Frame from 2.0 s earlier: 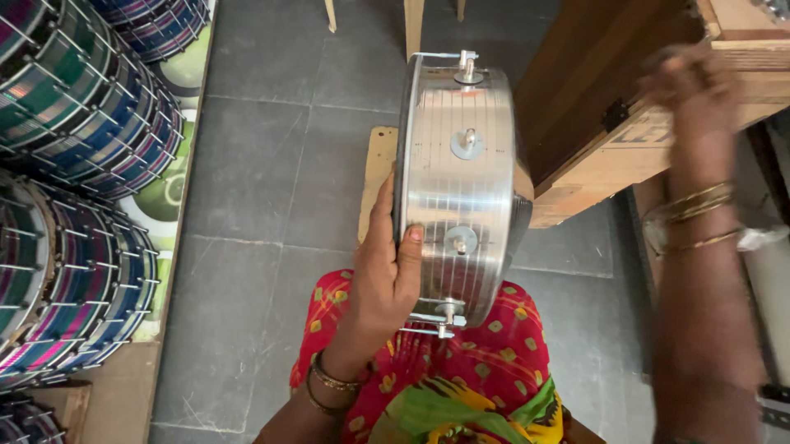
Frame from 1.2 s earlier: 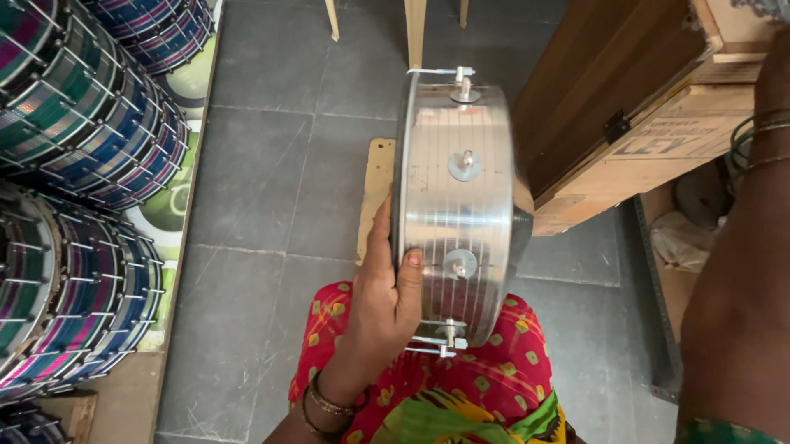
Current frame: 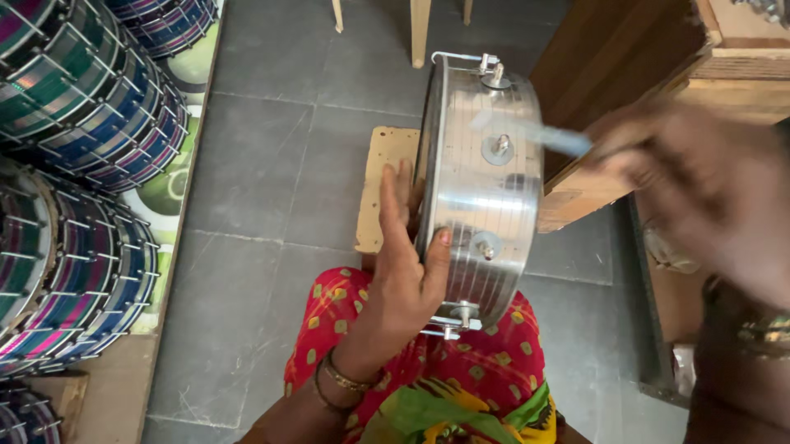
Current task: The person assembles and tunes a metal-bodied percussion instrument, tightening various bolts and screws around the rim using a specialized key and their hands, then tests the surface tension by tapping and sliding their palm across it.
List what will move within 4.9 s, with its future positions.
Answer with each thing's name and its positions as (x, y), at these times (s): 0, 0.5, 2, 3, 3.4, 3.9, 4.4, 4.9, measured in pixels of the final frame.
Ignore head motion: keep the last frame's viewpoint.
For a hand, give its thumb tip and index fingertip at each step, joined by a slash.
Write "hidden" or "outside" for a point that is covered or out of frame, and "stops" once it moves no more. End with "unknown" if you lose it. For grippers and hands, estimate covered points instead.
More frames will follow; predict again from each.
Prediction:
steel-bodied drum: (479, 195) (461, 189) (448, 167) (451, 164) (457, 163) (473, 172) (479, 175) (484, 176)
metal hook bolt: (533, 133) (456, 211) hidden (524, 156) (491, 175) (491, 183) (482, 189) (493, 182)
left hand: (444, 236)/(386, 168) (426, 210)/(427, 156) (462, 182)/(396, 129) (502, 197)/(408, 122) (507, 202)/(417, 122) (479, 188)/(433, 127) (496, 204)/(449, 131) (495, 203)/(465, 137)
right hand: (626, 169)/(607, 154) (490, 235)/(471, 203) (513, 179)/(546, 187) (513, 118)/(513, 111) (506, 126)/(525, 110) (497, 200)/(485, 166) (495, 203)/(488, 184) (504, 188)/(508, 178)

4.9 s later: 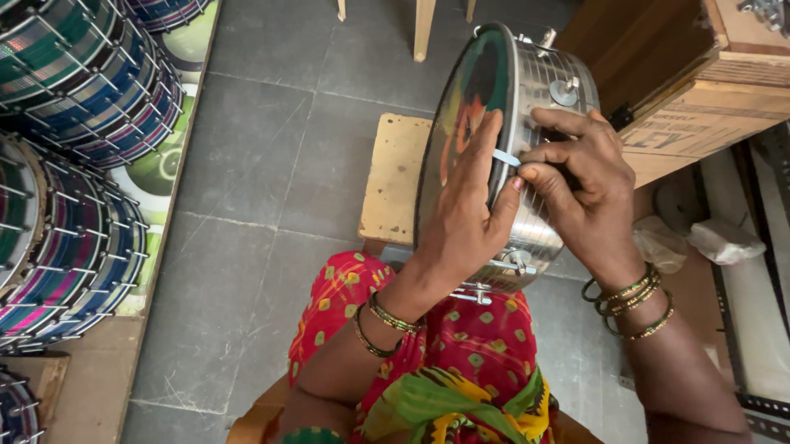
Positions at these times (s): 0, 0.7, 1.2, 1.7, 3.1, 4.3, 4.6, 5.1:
steel-bodied drum: (506, 154) (508, 155) (524, 148) (533, 147) (521, 133) stops
metal hook bolt: (513, 162) (519, 176) (526, 165) (534, 164) (531, 134) stops
left hand: (514, 182)/(490, 114) (494, 177)/(462, 120) (504, 180)/(468, 112) (514, 205)/(486, 133) (508, 153)/(508, 95) (522, 220)/(503, 110) stops
right hand: (524, 167)/(528, 158) (555, 193)/(563, 179) (563, 182)/(572, 174) (567, 180)/(576, 174) (499, 243)/(513, 233) (515, 238)/(523, 232) (512, 244)/(518, 238) (517, 242)/(517, 234)

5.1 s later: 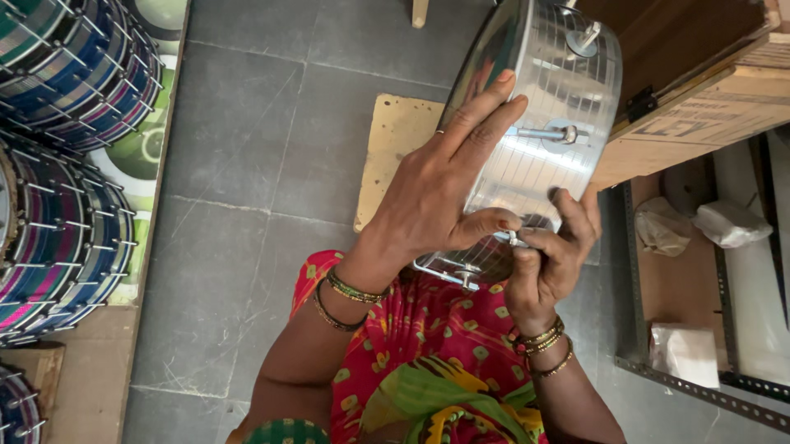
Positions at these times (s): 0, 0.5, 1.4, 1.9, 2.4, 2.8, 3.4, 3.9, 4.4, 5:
steel-bodied drum: (533, 130) (527, 130) (519, 134) (497, 154) (513, 154) (517, 154) (526, 156) stops
metal hook bolt: (541, 133) (536, 135) (508, 133) (504, 140) (507, 162) (520, 174) (530, 185) (533, 185) (538, 177) (529, 171)
left hand: (523, 226)/(509, 103) (518, 226)/(502, 106) (493, 167)/(443, 70) (480, 121)/(432, 54) (504, 154)/(443, 70) (532, 181)/(478, 83) (524, 186)/(487, 91) (517, 185)/(507, 90) (510, 181)/(513, 93) (507, 178)/(470, 97)
right hand: (521, 245)/(521, 234) (514, 244)/(516, 236) (503, 230)/(505, 224) (515, 249)/(512, 230) (543, 174)/(555, 165) (541, 184)/(558, 174) (542, 202)/(565, 190) (569, 201)/(573, 185) (597, 173)/(638, 131) (561, 193)/(579, 175)

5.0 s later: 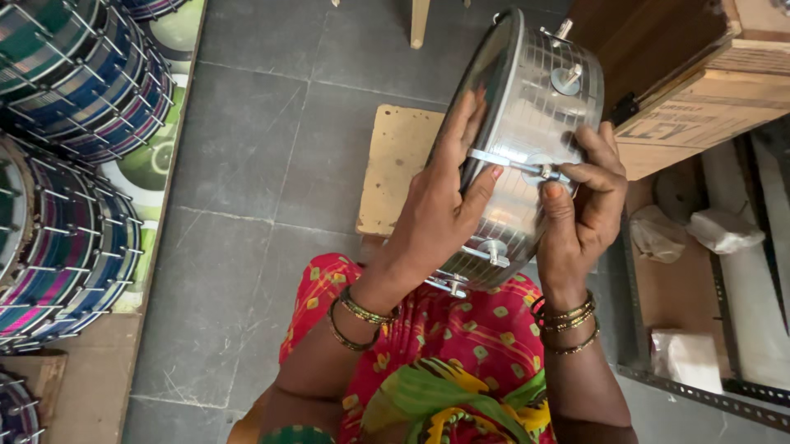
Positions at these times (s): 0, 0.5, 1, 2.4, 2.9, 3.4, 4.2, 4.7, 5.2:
steel-bodied drum: (518, 148) (518, 152) (518, 153) (519, 153) (519, 153) (516, 154) (509, 158) stops
metal hook bolt: (518, 165) (516, 172) (518, 175) (517, 176) (518, 177) (513, 177) (511, 184) stops
left hand: (498, 169)/(462, 95) (489, 174)/(472, 109) (488, 177)/(470, 110) (491, 178)/(475, 120) (490, 177)/(473, 118) (486, 180)/(470, 119) (483, 189)/(463, 132) (486, 189)/(464, 134) (478, 193)/(457, 138)
right hand: (549, 184)/(565, 169) (560, 186)/(558, 181) (597, 218)/(568, 157) (597, 236)/(570, 168) (595, 226)/(552, 176) (580, 229)/(553, 180) (556, 205)/(564, 194) (562, 194)/(553, 180) (533, 200)/(543, 188)

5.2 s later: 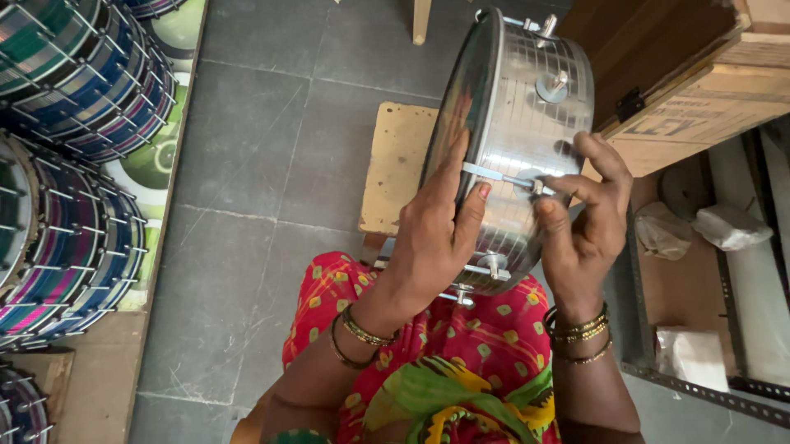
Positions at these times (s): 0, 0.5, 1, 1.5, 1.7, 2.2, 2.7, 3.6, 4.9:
steel-bodied drum: (509, 150) (509, 148) (512, 152) (508, 163) (505, 169) (504, 176) (499, 177) (510, 187) (484, 196)
metal hook bolt: (511, 180) (508, 183) (511, 189) (497, 234) (491, 244) (486, 283) (480, 284) (503, 307) (464, 283)
left hand: (482, 190)/(460, 133) (482, 194)/(458, 136) (487, 200)/(463, 141) (468, 240)/(449, 180) (465, 248)/(445, 191) (462, 285)/(446, 228) (449, 291)/(438, 220) (487, 262)/(463, 192) (454, 221)/(431, 155)
right hand: (538, 196)/(549, 183) (535, 193)/(549, 184) (532, 205)/(549, 187) (525, 243)/(534, 236) (524, 260)/(530, 244) (518, 301)/(527, 284) (508, 301)/(518, 287) (737, 118)/(725, 107) (510, 229)/(487, 225)

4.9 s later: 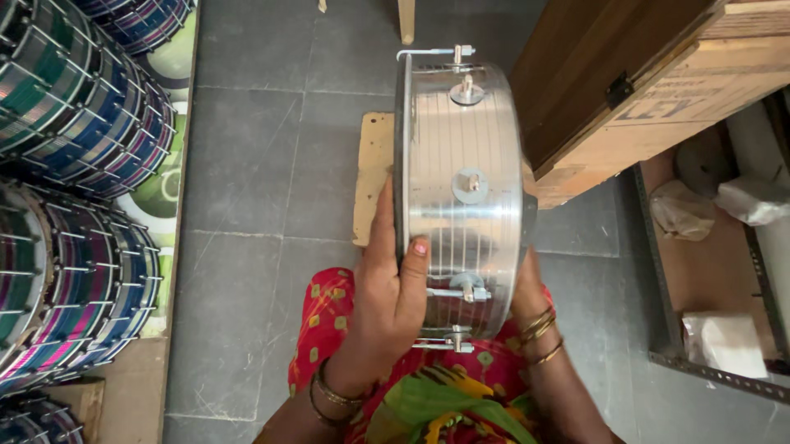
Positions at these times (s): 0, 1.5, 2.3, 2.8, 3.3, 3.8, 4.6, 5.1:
steel-bodied drum: (462, 202) (443, 161) (480, 118) (489, 113) (499, 127) (480, 132) (440, 169) (442, 182)
metal hook bolt: (449, 292) (444, 241) (484, 199) (478, 169) (487, 176) (483, 175) (451, 255) (440, 283)
metal hook bolt: hidden hidden hidden hidden outside (735, 16) (514, 144) (470, 183)
left hand: (418, 242)/(390, 178) (414, 196)/(384, 137) (454, 156)/(433, 91) (455, 114)/(435, 56) (470, 125)/(455, 58) (462, 118)/(437, 53) (436, 206)/(414, 137) (423, 242)/(402, 173)
right hand: (498, 229)/(476, 225) outside (757, 10)/outside (743, 5)/outside outside outside (526, 126)/(554, 82) (478, 193)/(500, 162)

